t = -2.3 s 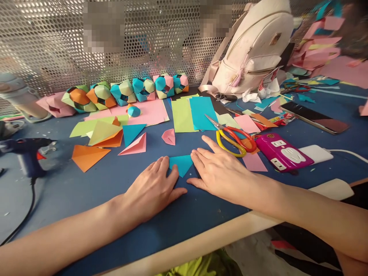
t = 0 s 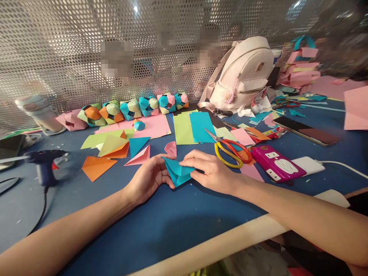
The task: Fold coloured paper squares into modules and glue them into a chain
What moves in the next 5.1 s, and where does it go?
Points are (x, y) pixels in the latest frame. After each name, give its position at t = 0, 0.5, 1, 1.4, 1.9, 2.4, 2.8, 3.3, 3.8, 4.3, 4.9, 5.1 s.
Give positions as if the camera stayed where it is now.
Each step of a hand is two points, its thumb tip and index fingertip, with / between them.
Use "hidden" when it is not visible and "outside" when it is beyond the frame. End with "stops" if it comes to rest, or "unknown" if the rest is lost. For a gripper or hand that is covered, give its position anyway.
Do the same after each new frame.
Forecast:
blue paper square: (179, 171) (181, 171) (183, 176) (182, 179) (182, 175) (179, 170) (175, 168) (174, 166) (174, 169) (179, 167) stops
left hand: (167, 159)/(175, 157) (177, 165)/(175, 159) (178, 163)/(176, 169) (182, 168)/(180, 167) (178, 164)/(177, 171) (173, 159)/(170, 168) (169, 157)/(166, 164) (168, 155)/(163, 163) (169, 157)/(167, 162) (176, 166)/(173, 155) (173, 160)/(172, 167) (173, 160)/(171, 166)
right hand: (192, 168)/(179, 169) (186, 161)/(181, 167) (184, 167)/(188, 172) (182, 168)/(188, 175) (182, 166)/(189, 174) (184, 162)/(194, 171) (185, 161)/(197, 171) (187, 156)/(200, 168) (181, 181)/(175, 166) (190, 160)/(182, 161) (185, 160)/(183, 157) (184, 161)/(183, 157)

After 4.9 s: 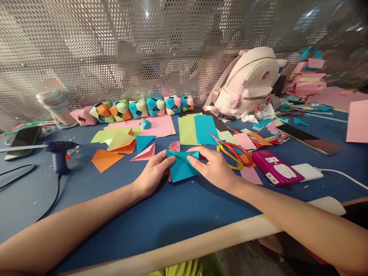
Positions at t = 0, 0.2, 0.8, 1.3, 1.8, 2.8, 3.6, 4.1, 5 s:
left hand: (178, 157)/(176, 163) (177, 156)/(175, 162) (181, 162)/(181, 158) (181, 160)/(178, 156) (177, 161)/(174, 160) (175, 159)/(172, 157) (176, 160)/(174, 160) (177, 160)/(174, 160) (176, 163)/(173, 163)
right hand: (189, 157)/(187, 155) (188, 158)/(186, 155) (187, 158)/(188, 159) (186, 156)/(187, 158) (184, 159)/(186, 157) (185, 158)/(188, 157) (187, 156)/(189, 156) (186, 158)/(188, 158) (184, 162)/(185, 165)

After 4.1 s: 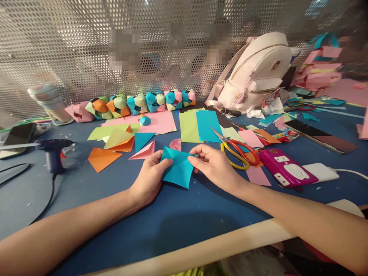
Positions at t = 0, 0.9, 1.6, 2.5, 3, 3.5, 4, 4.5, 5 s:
blue paper square: (178, 166) (180, 169) (179, 169) (181, 170) (180, 167) (179, 166) (179, 166) (181, 169) (187, 175)
left hand: (178, 160)/(175, 159) (177, 163)/(173, 163) (175, 160)/(170, 162) (177, 166)/(176, 163) (179, 163)/(175, 162) (181, 166)/(176, 160) (179, 166)/(176, 160) (174, 161)/(177, 161) (184, 164)/(186, 165)
right hand: (188, 158)/(190, 157) (185, 162)/(186, 165) (184, 161)/(184, 167) (188, 158)/(192, 163) (189, 158)/(191, 160) (189, 158)/(190, 161) (190, 159)/(194, 161) (190, 156)/(194, 161) (188, 160)/(186, 162)

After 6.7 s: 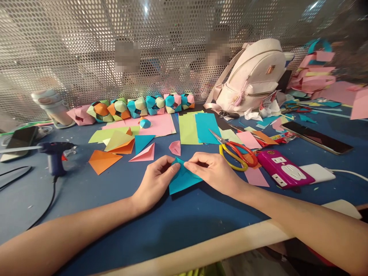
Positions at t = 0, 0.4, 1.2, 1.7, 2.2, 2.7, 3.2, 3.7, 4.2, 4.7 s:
blue paper square: (182, 177) (180, 175) (184, 179) (185, 181) (185, 183) (186, 183) (184, 181) (186, 184) stops
left hand: (181, 163)/(178, 170) (181, 163)/(175, 171) (185, 169)/(180, 172) (186, 172)/(182, 174) (185, 172)/(183, 175) (188, 176)/(184, 173) (186, 173)/(182, 173) (187, 178)/(184, 175) (183, 179)/(182, 179) (185, 178)/(185, 179)
right hand: (185, 164)/(190, 173) (185, 169)/(190, 172) (186, 171)/(189, 172) (188, 172)/(187, 171) (192, 172)/(189, 177) (193, 174)/(187, 178) (188, 173)/(189, 174) (191, 172)/(193, 178) stops

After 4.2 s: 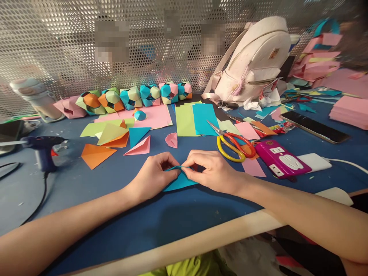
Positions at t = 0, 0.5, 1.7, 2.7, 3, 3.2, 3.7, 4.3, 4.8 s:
blue paper square: (180, 179) (180, 178) (181, 179) (183, 169) (182, 170) stops
left hand: (179, 171)/(178, 172) (181, 171)/(181, 171) (180, 171)/(178, 173) (177, 163)/(168, 165) stops
right hand: (186, 167)/(188, 173) (186, 167)/(188, 173) (187, 163)/(188, 172) (186, 157)/(189, 162) (189, 160)/(185, 166) (191, 161)/(183, 167) (186, 162)/(183, 164) (183, 160)/(184, 162) (188, 161)/(183, 164)

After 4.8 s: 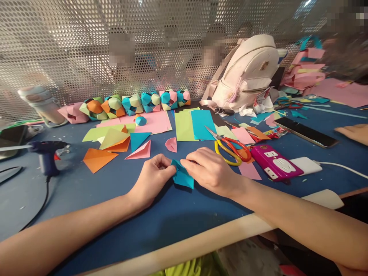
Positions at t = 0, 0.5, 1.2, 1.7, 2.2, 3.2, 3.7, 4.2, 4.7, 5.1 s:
blue paper square: (183, 175) (183, 173) (183, 174) (182, 176) (184, 176) (186, 178) (185, 180) (185, 187) (183, 174) (183, 176)
left hand: (177, 168)/(170, 171) (177, 168)/(170, 171) (176, 168)/(170, 171) (176, 169)/(170, 170) (177, 168)/(172, 171) (183, 167)/(178, 172) (182, 168)/(178, 173) (183, 173)/(180, 177) (178, 165)/(175, 168) (178, 169)/(173, 170)

